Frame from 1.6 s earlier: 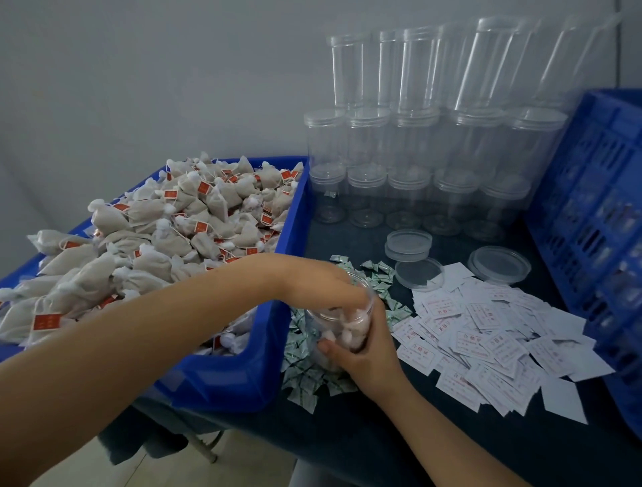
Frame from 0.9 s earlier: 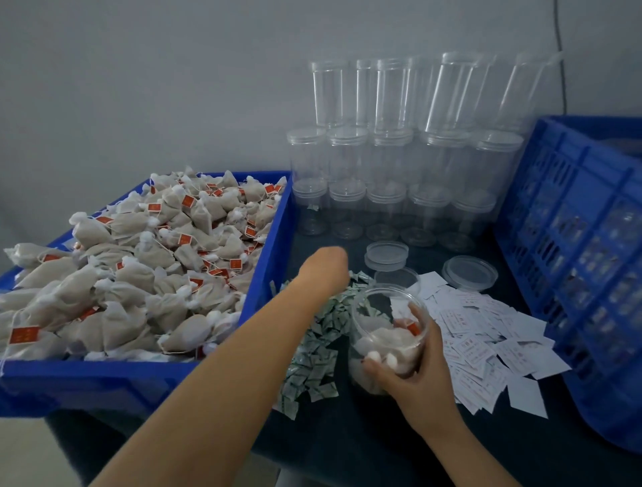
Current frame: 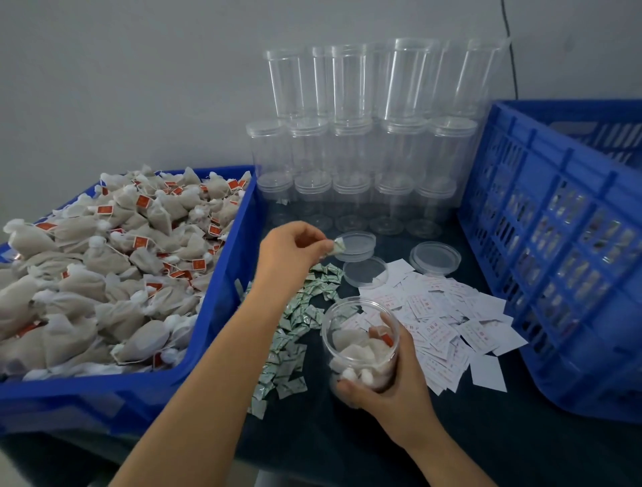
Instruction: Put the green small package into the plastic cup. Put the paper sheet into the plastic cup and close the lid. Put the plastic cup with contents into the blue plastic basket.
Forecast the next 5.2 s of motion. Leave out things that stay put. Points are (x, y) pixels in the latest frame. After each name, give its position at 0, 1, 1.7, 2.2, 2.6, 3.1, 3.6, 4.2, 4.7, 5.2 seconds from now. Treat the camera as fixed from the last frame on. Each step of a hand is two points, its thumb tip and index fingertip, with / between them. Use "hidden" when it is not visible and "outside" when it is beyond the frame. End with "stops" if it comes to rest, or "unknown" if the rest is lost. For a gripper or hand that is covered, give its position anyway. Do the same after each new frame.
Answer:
clear plastic cup: (360, 349) (391, 346) (461, 347) (461, 347) (463, 346) (458, 354) (459, 352) (459, 345) (465, 348) (525, 242)
white paper slip with red print: hidden hidden hidden hidden (381, 281) (492, 307) (468, 334) (454, 338) (464, 341) hidden
small white bag with red tag: (363, 347) (394, 347) (466, 349) (466, 348) (468, 347) (464, 348) (467, 358) (469, 352) (472, 358) (534, 232)
left hand: (333, 243)/(327, 243) (363, 257)/(361, 261) (387, 300)/(376, 290) (377, 289)/(373, 287) (377, 275)/(375, 277) (494, 297)/(495, 293) (477, 319)/(471, 317) (456, 384)/(428, 292) (475, 410)/(468, 331) (536, 328)/(487, 239)
right hand: (337, 387)/(373, 318) (368, 379)/(408, 309) (427, 377)/(479, 317) (428, 376)/(476, 317) (429, 376)/(476, 316) (423, 370)/(467, 323) (428, 372)/(474, 319) (429, 376)/(473, 318) (452, 389)/(453, 269) (556, 215)/(478, 163)

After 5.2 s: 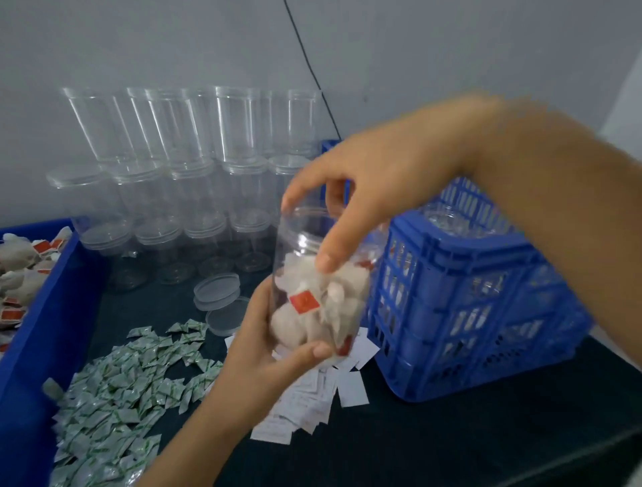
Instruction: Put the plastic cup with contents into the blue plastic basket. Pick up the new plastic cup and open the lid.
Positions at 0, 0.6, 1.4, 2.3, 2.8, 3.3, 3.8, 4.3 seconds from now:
clear plastic cup: (321, 286) (439, 177) (455, 239) (458, 251) hidden hidden hidden hidden
small white bag with red tag: (326, 276) (441, 178) (456, 241) hidden hidden hidden hidden hidden
left hand: (339, 367)/(307, 280) (333, 268)/(331, 239) (328, 288)/(331, 269) (332, 289)/(334, 270) (310, 282)/(312, 262) (257, 280)/(256, 265) (198, 254)/(198, 237) (198, 256)/(200, 239)
right hand: (316, 272)/(274, 217) (432, 163)/(438, 139) (447, 234)/(446, 212) (432, 259)/(439, 242) (428, 263)/(430, 246) (347, 120)/(358, 115) (194, 90)/(235, 74) (202, 74)/(244, 62)

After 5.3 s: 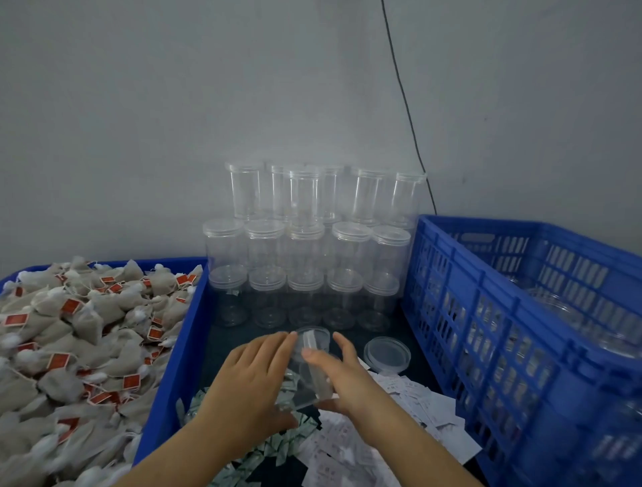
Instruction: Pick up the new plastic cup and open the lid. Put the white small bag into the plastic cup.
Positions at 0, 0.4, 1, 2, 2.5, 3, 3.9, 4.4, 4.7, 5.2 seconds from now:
clear plastic cup: (286, 380) (290, 388) (292, 398) (301, 394) (302, 393) (298, 371) (297, 365) (298, 357) (299, 355) (247, 445)
clear round plastic lid: (316, 369) (321, 375) (329, 389) (333, 393) (333, 395) (379, 326) (389, 352) stops
left hand: (305, 455)/(292, 354) (317, 438)/(305, 344) (319, 440)/(312, 339) (318, 456)/(315, 367) (311, 442)/(318, 353) (310, 424)/(301, 342) (309, 404)/(288, 328) (317, 394)/(288, 324) (311, 403)/(289, 326) (150, 370)/(156, 330)
right hand: (297, 347)/(322, 328) (300, 372)/(307, 340) (326, 371)/(332, 325) (335, 348)/(326, 380) (332, 430)/(313, 349) (363, 363)/(368, 301) (376, 368)/(409, 337) (312, 354)/(315, 316) (287, 386)/(296, 323) outside/(239, 394)

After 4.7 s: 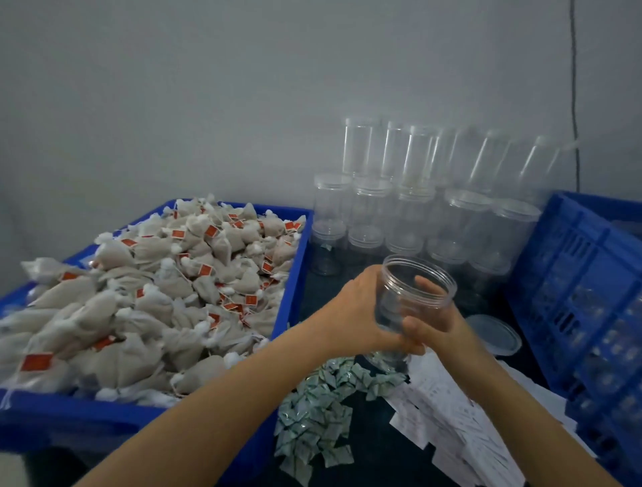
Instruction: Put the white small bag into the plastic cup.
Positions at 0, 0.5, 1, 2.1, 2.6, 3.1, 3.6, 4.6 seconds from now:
clear plastic cup: (409, 306) (350, 372) (334, 389) (339, 387) (341, 394) (343, 393) (345, 395) (346, 398)
small white bag with red tag: hidden hidden hidden (330, 301) (345, 363) (347, 402) (347, 410) (349, 410)
left hand: (426, 349)/(408, 275) (274, 291)/(278, 260) (268, 299)/(265, 280) (343, 293)/(341, 282) (355, 366)/(357, 352) (358, 371)/(360, 356) (294, 266)/(287, 266) (260, 265)/(258, 258)
right hand: (402, 329)/(409, 277) (338, 397)/(349, 328) (320, 424)/(334, 346) (319, 429)/(338, 350) (316, 420)/(337, 347) (319, 423)/(341, 348) (319, 437)/(347, 356) (321, 434)/(348, 359)

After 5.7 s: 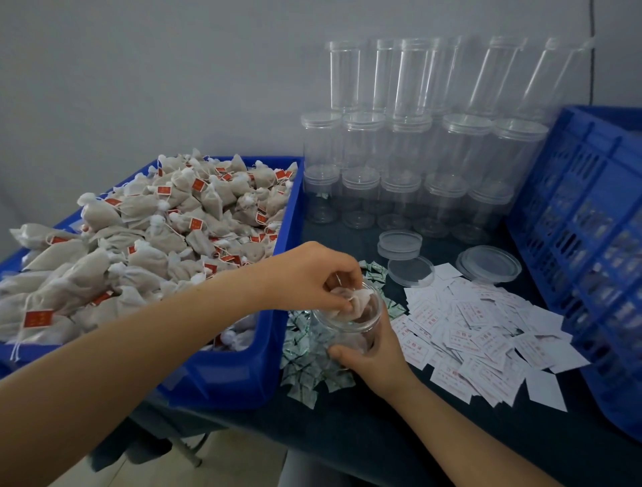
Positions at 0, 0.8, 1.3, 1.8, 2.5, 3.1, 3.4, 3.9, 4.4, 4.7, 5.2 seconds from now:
small white bag with red tag: (348, 344) (342, 356) hidden hidden hidden hidden hidden hidden hidden hidden hidden
small white bag with red tag: (350, 304) (348, 340) (350, 336) (350, 338) (348, 343) hidden hidden hidden hidden hidden hidden
small white bag with red tag: hidden hidden hidden (278, 195) (329, 212) (354, 295) (357, 308) (356, 317) (353, 330) stops
left hand: (351, 303)/(362, 286) (330, 263)/(335, 257) (274, 210)/(282, 205) (279, 212)/(282, 211) (344, 220)/(350, 192) (357, 291)/(363, 282) (363, 296)/(365, 289) (362, 308)/(360, 307) (286, 212)/(287, 194) (274, 253)/(266, 220) (267, 252)/(270, 246)
right hand: (323, 345)/(344, 288) (325, 353)/(350, 287) (327, 360)/(349, 290) (323, 361)/(348, 292) (321, 353)/(349, 288) (320, 345)/(348, 285) (321, 345)/(347, 285) (319, 341)/(347, 282) (322, 354)/(349, 289) stops

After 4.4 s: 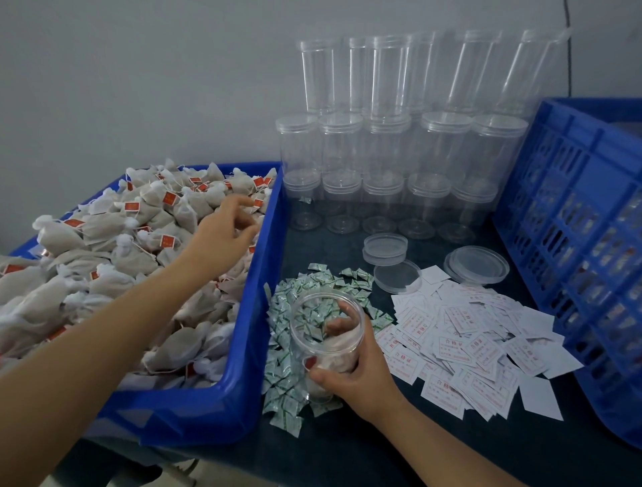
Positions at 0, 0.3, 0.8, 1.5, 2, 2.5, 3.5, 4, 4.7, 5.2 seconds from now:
small white bag with red tag: hidden hidden hidden (231, 228) (289, 216) (335, 317) (327, 331) stops
left hand: (261, 225)/(261, 205) (255, 266)/(244, 231) (246, 265)/(250, 259) (233, 226)/(223, 220) (285, 207)/(292, 195) (332, 307)/(347, 306) (323, 290)/(327, 279) (242, 246)/(239, 226) (224, 269)/(220, 259) (222, 271)/(218, 261)

